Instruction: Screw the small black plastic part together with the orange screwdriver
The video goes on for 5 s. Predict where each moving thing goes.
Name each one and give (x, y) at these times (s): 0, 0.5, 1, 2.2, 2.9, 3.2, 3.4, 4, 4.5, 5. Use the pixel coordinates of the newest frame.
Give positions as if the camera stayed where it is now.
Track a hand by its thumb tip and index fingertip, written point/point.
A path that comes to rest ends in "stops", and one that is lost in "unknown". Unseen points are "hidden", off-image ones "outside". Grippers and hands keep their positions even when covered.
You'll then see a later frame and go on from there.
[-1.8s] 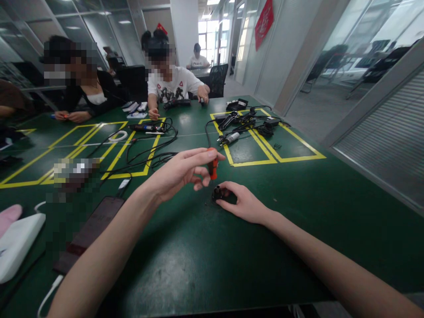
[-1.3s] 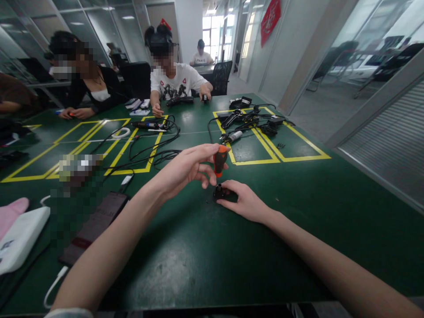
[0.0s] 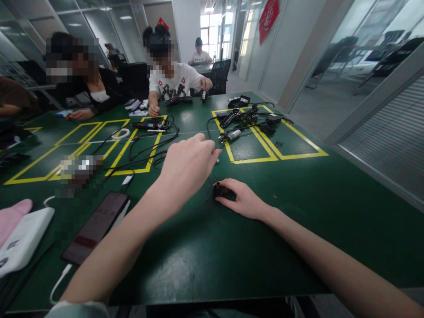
orange and black screwdriver: (212, 168) (217, 167) (201, 166) (204, 168) (216, 173) (208, 170) (206, 167) (201, 167) (205, 164) (208, 168)
left hand: (215, 150)/(205, 158) (218, 176)/(232, 160) (210, 180)/(210, 170) (209, 185)/(210, 173) (214, 191)/(212, 179) (211, 188)/(216, 187) (210, 187)/(212, 187) (211, 183)/(213, 184) (212, 181)/(213, 182) (216, 185)/(212, 186)

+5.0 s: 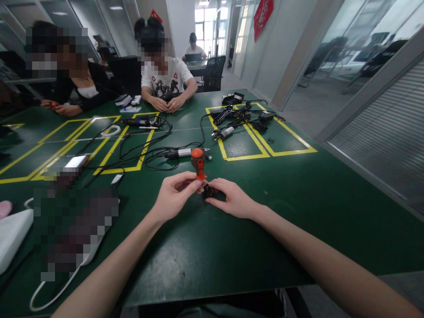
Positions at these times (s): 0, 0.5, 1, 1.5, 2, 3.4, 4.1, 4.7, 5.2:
orange and black screwdriver: (199, 165) (198, 163) (201, 165) (201, 159) (199, 157) hidden hidden (198, 175) (197, 168)
small black plastic part: (213, 193) (213, 193) (214, 193) (213, 193) (212, 192) (215, 194) (227, 199) (219, 195) (217, 194)
left hand: (207, 182)/(204, 183) (210, 183)/(196, 179) (210, 181)/(205, 157) (208, 176)/(199, 139) (204, 164)/(201, 149) (214, 155)/(235, 149) (223, 165)/(233, 170) (198, 176)/(215, 181) (205, 170)/(199, 165)
right hand: (207, 200)/(204, 194) (206, 200)/(203, 193) (206, 200)/(203, 192) (206, 200)/(202, 192) (205, 199)/(202, 191) (209, 198)/(205, 191) (215, 197)/(211, 195) (213, 198)/(207, 191) (212, 197)/(207, 190)

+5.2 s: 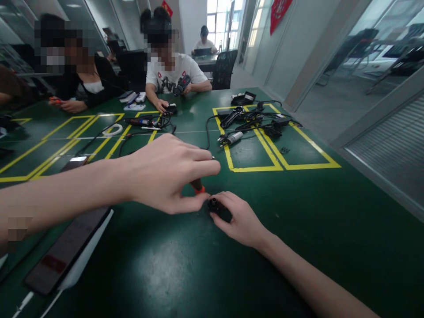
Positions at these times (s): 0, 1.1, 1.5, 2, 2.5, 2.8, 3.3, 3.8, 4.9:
orange and black screwdriver: (197, 186) (202, 184) (203, 183) (217, 169) (207, 183) (205, 183) (207, 179) stops
left hand: (207, 191)/(201, 182) (225, 193)/(214, 188) (220, 189)/(235, 177) (225, 186)/(228, 187) (217, 187)/(228, 186) (209, 183)/(225, 186) (220, 185)/(229, 180) (211, 184)/(233, 180) (217, 179)/(238, 177)
right hand: (214, 212)/(208, 204) (214, 213)/(208, 206) (214, 212)/(209, 203) (214, 211)/(210, 204) (213, 212)/(209, 203) (212, 211)/(210, 202) (212, 209)/(208, 196) (211, 209)/(207, 195) (210, 210)/(205, 193)

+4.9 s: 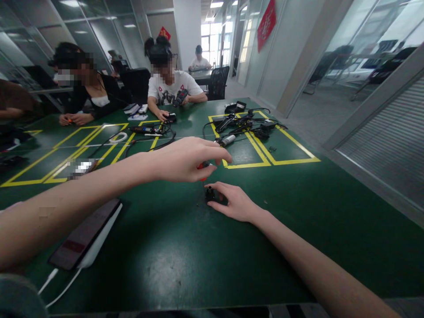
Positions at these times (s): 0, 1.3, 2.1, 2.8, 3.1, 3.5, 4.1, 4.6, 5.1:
left hand: (211, 169)/(229, 167) (210, 170)/(231, 166) (214, 172)/(227, 168) (213, 175)/(232, 166) (212, 174)/(230, 167) (209, 174)/(232, 167) (215, 177)/(236, 167) (211, 173)/(231, 170) (217, 176)/(233, 167)

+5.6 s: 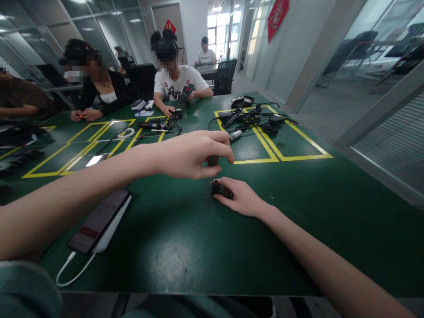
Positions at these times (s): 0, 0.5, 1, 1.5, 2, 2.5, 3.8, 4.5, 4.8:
left hand: (217, 168)/(230, 169) (223, 170)/(236, 165) (232, 163)/(235, 166) (229, 133)/(221, 158) (222, 141)/(222, 157) (218, 146)/(226, 151) (220, 148)/(222, 159) (219, 146)/(220, 157) (221, 155)/(222, 152)

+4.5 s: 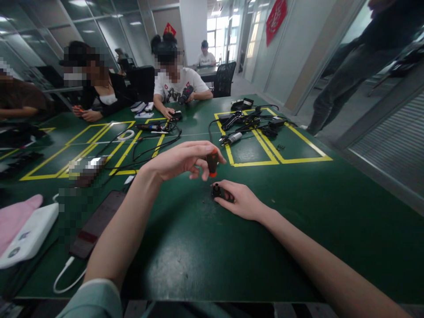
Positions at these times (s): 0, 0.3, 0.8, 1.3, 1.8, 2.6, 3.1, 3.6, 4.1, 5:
left hand: (220, 150)/(220, 160) (222, 159)/(222, 155) (219, 149)/(222, 156) (217, 146)/(216, 158) (216, 143)/(218, 161) (221, 148)/(221, 162) (230, 162)/(215, 166) (231, 160)/(205, 170) (227, 171)/(232, 170) (225, 163)/(234, 161)

